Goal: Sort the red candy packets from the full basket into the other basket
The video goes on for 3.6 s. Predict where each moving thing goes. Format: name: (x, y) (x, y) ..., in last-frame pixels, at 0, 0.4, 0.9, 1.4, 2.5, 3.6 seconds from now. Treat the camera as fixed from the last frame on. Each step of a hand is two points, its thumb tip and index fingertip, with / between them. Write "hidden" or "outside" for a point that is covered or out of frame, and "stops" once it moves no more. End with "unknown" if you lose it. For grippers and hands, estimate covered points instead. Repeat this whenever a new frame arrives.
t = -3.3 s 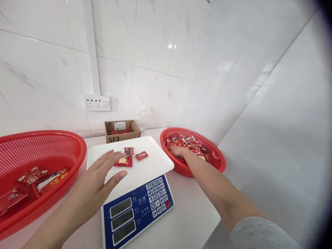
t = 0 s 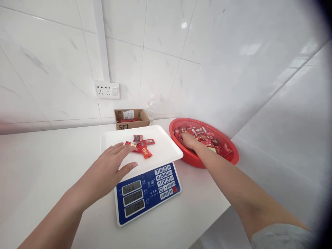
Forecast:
red perforated plastic basket: hidden hidden (21, 163) (21, 163) (13, 154) outside
orange-red candy packet with yellow lettering: (145, 152) (145, 152) (145, 152) (145, 152) (137, 146) (147, 155)
red and white candy packet: hidden (157, 139) (153, 143) (147, 140) hidden hidden
left hand: (134, 162)/(135, 149) (134, 162)/(135, 148) (133, 162)/(134, 147) (123, 154)/(122, 142) (89, 151)/(93, 151) (87, 148)/(91, 148)

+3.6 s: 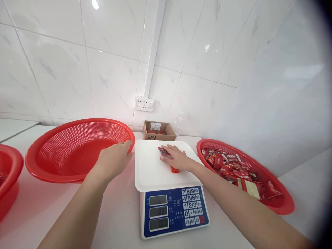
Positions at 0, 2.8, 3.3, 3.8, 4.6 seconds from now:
red perforated plastic basket: (80, 150) (94, 150) stops
dark brown candy packet: (164, 151) (82, 154) stops
orange-red candy packet with yellow lettering: (175, 169) (106, 162) stops
left hand: (130, 151)/(130, 151) (171, 171)/(174, 169) (172, 171)/(174, 169) (170, 168)/(168, 164) (175, 163)/(165, 142)
right hand: (160, 157)/(162, 146) (208, 169)/(205, 163) unknown

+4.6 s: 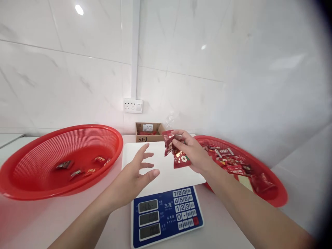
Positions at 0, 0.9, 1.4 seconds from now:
dark red packet with gold flowers: (181, 158) (169, 171) (151, 164)
maroon packet with gold characters: (170, 140) (129, 153) (134, 156)
left hand: (157, 168)/(149, 145) (135, 145)/(137, 143) (142, 151)/(142, 148)
right hand: (173, 140)/(173, 134) (165, 159)/(161, 151) (147, 161)/(141, 154)

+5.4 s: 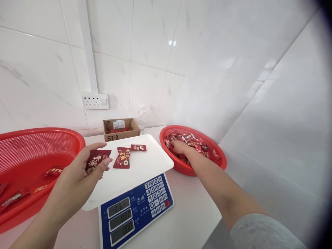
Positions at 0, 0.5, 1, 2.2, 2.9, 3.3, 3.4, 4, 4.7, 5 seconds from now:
maroon packet with gold characters: (98, 160) (100, 162) (99, 162) (107, 162) (92, 165) (89, 165) (88, 165) (72, 169) (84, 157) (103, 147)
pink-red packet with heart design: hidden (176, 125) (144, 150) (124, 161) (112, 166) (114, 164) (115, 166) (108, 176) (120, 157) (132, 149)
left hand: (111, 155)/(105, 146) (113, 158)/(107, 148) (111, 160)/(109, 148) (116, 157)/(120, 149) (113, 168)/(111, 155) (111, 168)/(107, 154) (110, 168)/(105, 155) (94, 164)/(100, 164) (109, 152)/(108, 160) (122, 141)/(121, 151)
right hand: (171, 146)/(170, 144) (175, 125)/(173, 127) (142, 148)/(141, 149) (121, 137)/(117, 133) (112, 151)/(115, 160) (112, 154)/(120, 160) (112, 156)/(119, 162) (111, 171)/(103, 180) (125, 149)/(121, 161) (136, 144)/(136, 157)

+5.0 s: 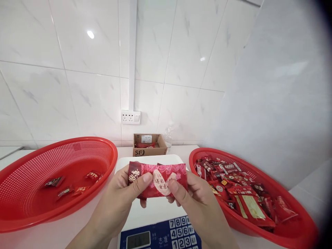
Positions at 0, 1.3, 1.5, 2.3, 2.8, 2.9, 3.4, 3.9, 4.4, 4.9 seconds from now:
maroon packet with gold characters: (135, 173) (132, 170) (142, 204) (142, 211) (141, 204) (141, 205) (144, 210) hidden hidden hidden
pink-red packet with heart design: (163, 181) (158, 180) (159, 181) (156, 191) (154, 182) (154, 182) (157, 187) (155, 199) (154, 193) (157, 196)
left hand: (154, 171)/(151, 179) (150, 172)/(149, 190) (151, 174)/(152, 189) (155, 177)/(155, 201) (149, 168)/(148, 191) (150, 171)/(151, 191) (155, 176)/(153, 196) (156, 180)/(151, 200) (163, 183)/(156, 198) (163, 193)/(155, 211)
right hand: (168, 177)/(165, 191) (153, 181)/(147, 190) (158, 179)/(153, 196) (157, 179)/(144, 198) (153, 184)/(146, 182) (154, 184)/(148, 186) (151, 191)/(154, 204) (148, 201)/(154, 212) (161, 180)/(160, 190) (159, 182)/(161, 197)

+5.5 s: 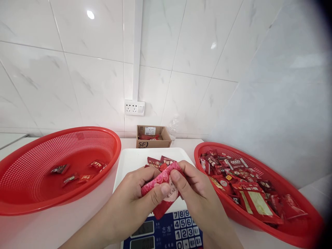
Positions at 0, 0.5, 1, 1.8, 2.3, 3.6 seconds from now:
maroon packet with gold characters: hidden (152, 173) (145, 172) (146, 179) (144, 177) (146, 174)
pink-red packet with heart design: (163, 188) (166, 188) (163, 172) (162, 169) (162, 169) (162, 162)
left hand: (172, 179)/(165, 196) (171, 188)/(167, 206) (165, 171)/(164, 183) (162, 172)/(163, 178) (162, 171)/(163, 176) (164, 164)/(165, 173)
right hand: (170, 169)/(170, 184) (167, 177)/(170, 191) (166, 168)/(163, 175) (165, 169)/(163, 173) (165, 169)/(162, 171) (165, 165)/(161, 166)

